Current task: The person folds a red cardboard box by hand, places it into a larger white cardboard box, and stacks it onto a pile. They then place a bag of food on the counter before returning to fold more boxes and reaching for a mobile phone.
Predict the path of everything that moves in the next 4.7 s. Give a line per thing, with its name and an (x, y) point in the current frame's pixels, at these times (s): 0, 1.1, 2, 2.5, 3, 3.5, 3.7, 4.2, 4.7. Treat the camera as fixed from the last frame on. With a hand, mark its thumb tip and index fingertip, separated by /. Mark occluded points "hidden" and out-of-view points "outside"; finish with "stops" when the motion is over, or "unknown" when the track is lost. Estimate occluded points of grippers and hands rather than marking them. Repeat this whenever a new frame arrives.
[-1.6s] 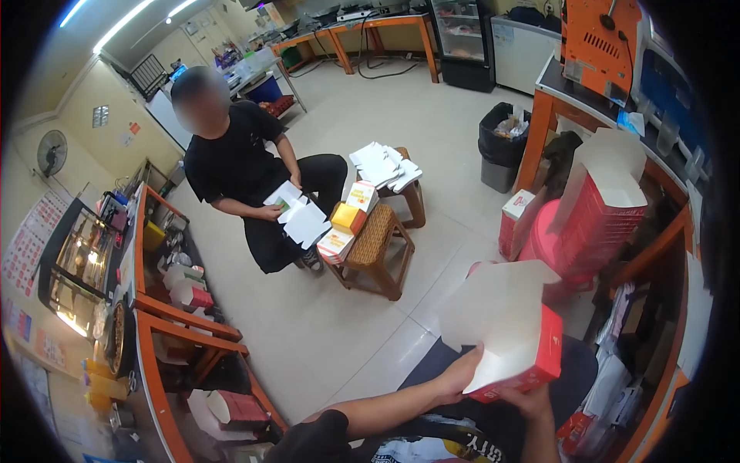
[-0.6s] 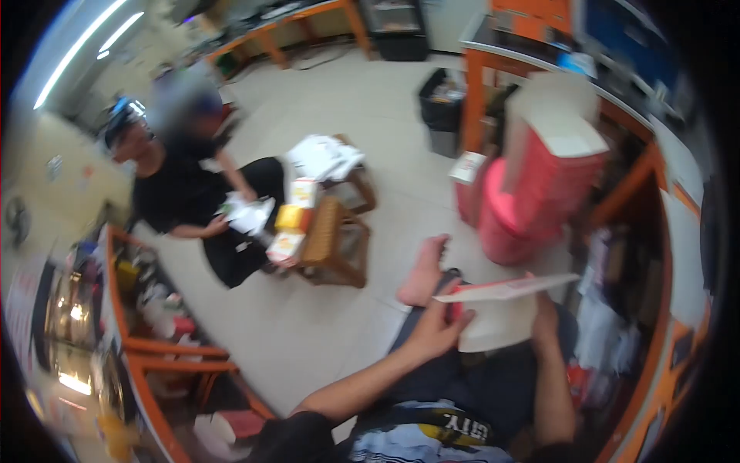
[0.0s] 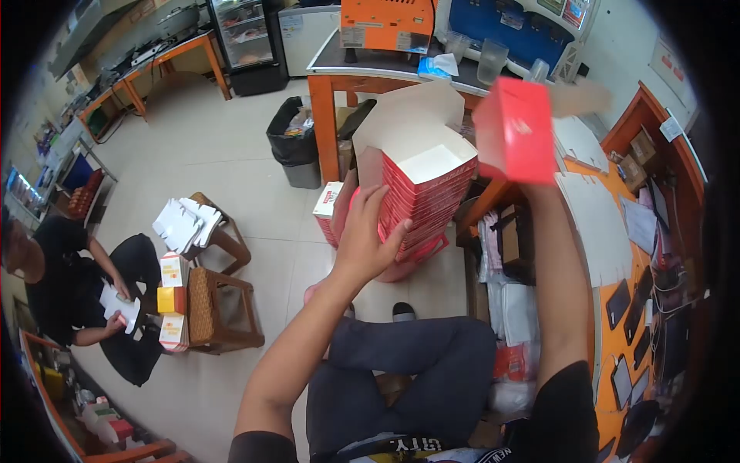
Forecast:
red cardboard food box with white inside: (517, 130) (422, 144) (428, 150) (428, 149) (430, 149) (426, 144) stops
left hand: (405, 226)/(387, 187) (415, 182)/(410, 179) (381, 168)/(366, 153) (373, 158)/(374, 148) (427, 189)/(408, 150) (428, 219)/(411, 168) (392, 291)/(379, 253) (352, 332)/(338, 318) (350, 334)/(340, 324)
right hand: (495, 137)/(489, 125) (434, 188)/(416, 169) (416, 186)/(417, 156) (393, 167)/(394, 163) (460, 125)/(462, 139) (542, 161)/(552, 163) (566, 211)/(581, 211) (568, 210)/(583, 212) (564, 212)/(577, 219)

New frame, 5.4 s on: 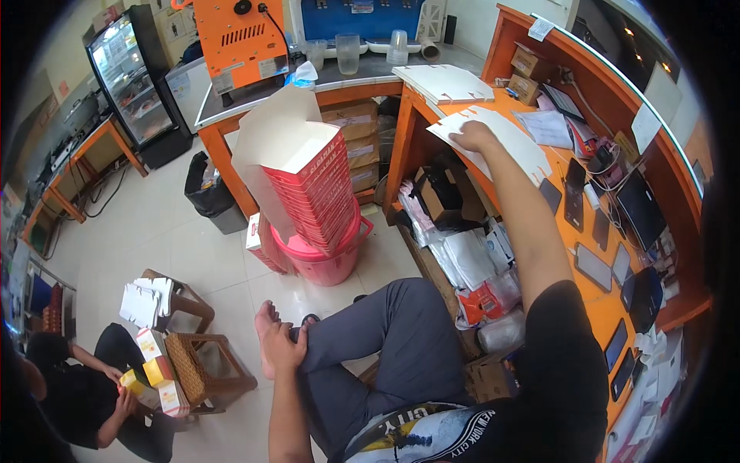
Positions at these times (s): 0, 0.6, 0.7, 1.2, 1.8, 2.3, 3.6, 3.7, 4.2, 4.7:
red cardboard food box with white inside: (497, 139) (492, 142) (492, 141) (535, 98) (397, 295) (361, 306) (384, 376) (387, 380) (353, 398) (344, 399)
left hand: (302, 329)/(291, 327) (305, 322)/(293, 318) (306, 320)/(294, 316) (306, 323)/(293, 316) (409, 321)/(335, 224) (352, 338)/(334, 322) (387, 394)/(404, 376) (387, 401)/(400, 376) (327, 436)/(344, 413) (323, 417)/(337, 398)
right hand: (449, 138)/(464, 134) (440, 138)/(452, 132) (444, 133)/(458, 129) (540, 44)/(544, 48) (473, 197)/(471, 166) (420, 294)/(409, 272) (387, 385)/(367, 382) (392, 394)/(369, 396) (365, 424)/(305, 393) (369, 417)/(334, 388)

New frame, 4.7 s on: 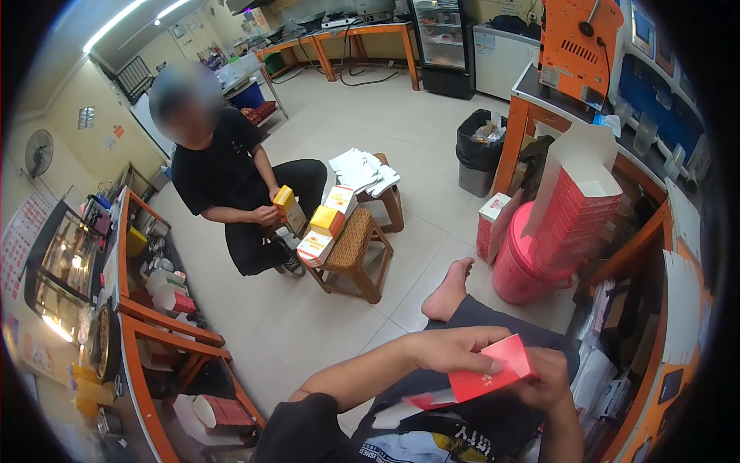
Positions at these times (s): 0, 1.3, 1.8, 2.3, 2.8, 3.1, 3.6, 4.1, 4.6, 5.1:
red cardboard food box with white inside: (488, 370) (480, 304) (484, 315) (490, 380) (491, 378) (496, 361) (484, 360) (495, 337) (485, 345) (480, 337)
left hand: (504, 363)/(515, 360) (508, 317)/(517, 300) (495, 347)/(500, 324) (490, 387)/(509, 372) (493, 375)/(512, 369) (494, 317)/(509, 329) (466, 427)/(477, 409) (488, 391)/(494, 379) (463, 363)/(461, 352) (480, 330)/(476, 309)
right hand: (496, 397)/(510, 355) (504, 360)/(512, 343) (492, 369)/(505, 351) (494, 409)/(517, 340) (484, 414)/(524, 334) (525, 361)/(509, 341) (489, 365)/(472, 366) (554, 357)/(560, 330) (497, 366)/(505, 357) (518, 339)/(526, 324)

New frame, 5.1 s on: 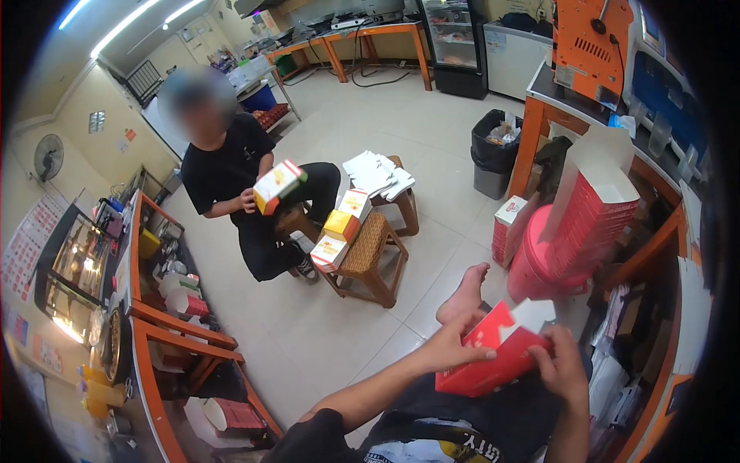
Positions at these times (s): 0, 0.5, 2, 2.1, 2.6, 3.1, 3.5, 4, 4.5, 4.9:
red cardboard food box with white inside: (495, 351) (498, 319) (491, 395) (489, 393) (465, 382) (508, 364) (480, 393) (501, 391) (513, 371) (500, 367)
left hand: (495, 344)/(492, 322) (515, 360)/(499, 343) (508, 378)/(500, 359) (507, 372)/(498, 351) (508, 406)/(516, 381) (475, 360)/(480, 393) (451, 396)/(480, 395) (499, 400)/(502, 401) (487, 401)/(473, 396) (471, 376)/(463, 377)
right hand: (533, 353)/(542, 337) (502, 376)/(540, 309) (492, 408)/(480, 404) (494, 408)/(480, 401) (477, 414)/(468, 401) (510, 393)/(505, 371) (476, 402)/(471, 384) (513, 364)/(516, 363) (541, 344)/(545, 352) (546, 356)/(552, 368)

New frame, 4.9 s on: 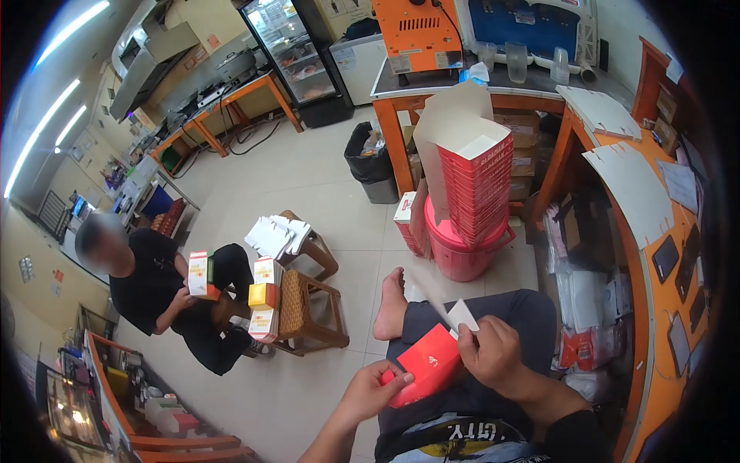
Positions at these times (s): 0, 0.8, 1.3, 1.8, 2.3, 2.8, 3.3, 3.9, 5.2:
red cardboard food box with white inside: (428, 359) (453, 382) (463, 374) (445, 387) (453, 385) (449, 400) (452, 398) (443, 401) (417, 344)
left hand: (410, 377)/(405, 381) (458, 388)/(465, 379) (468, 373)/(481, 368) (457, 387)/(464, 385) (451, 407)/(464, 393) (447, 407)/(466, 397) (453, 409)/(470, 399) (449, 406)/(464, 406) (408, 329)/(415, 319)
right hand: (463, 330)/(476, 337) (450, 357)/(458, 352) (471, 352)/(470, 350) (462, 378)/(462, 371) (462, 385)/(463, 376) (462, 394)/(447, 380) (462, 394)/(448, 381) (452, 395)/(430, 392) (450, 378)/(442, 358)

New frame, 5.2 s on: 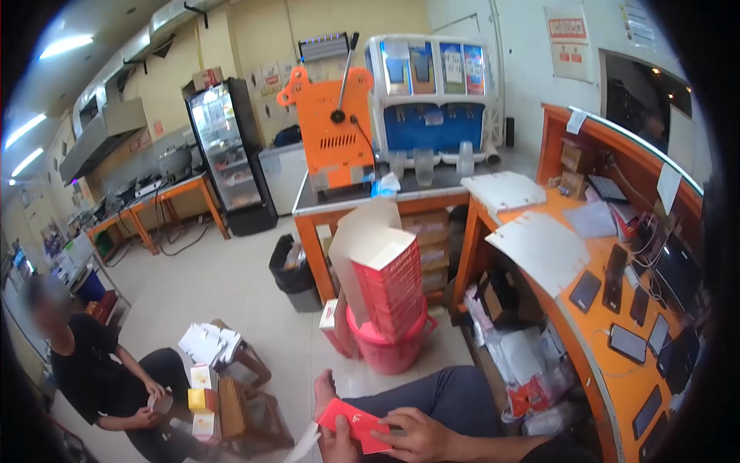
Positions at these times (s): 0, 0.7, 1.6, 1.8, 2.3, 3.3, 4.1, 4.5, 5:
red cardboard food box with white inside: (353, 426) (378, 425) (418, 448) (435, 435) (479, 405) (506, 316) hidden hidden hidden
left hand: (342, 415)/(347, 407) (374, 420)/(377, 417) (412, 444)/(418, 440) (427, 428)/(434, 428) (480, 379)/(478, 385) (517, 320)/(504, 327) (520, 373)/(505, 368) (575, 410)/(560, 407) (608, 434)/(596, 433)
right hand: (390, 448)/(376, 433) (399, 448)/(387, 438) outside/(426, 436) (433, 460)/(442, 421) (484, 419)/(483, 393) (527, 321)/(520, 310) outside unknown

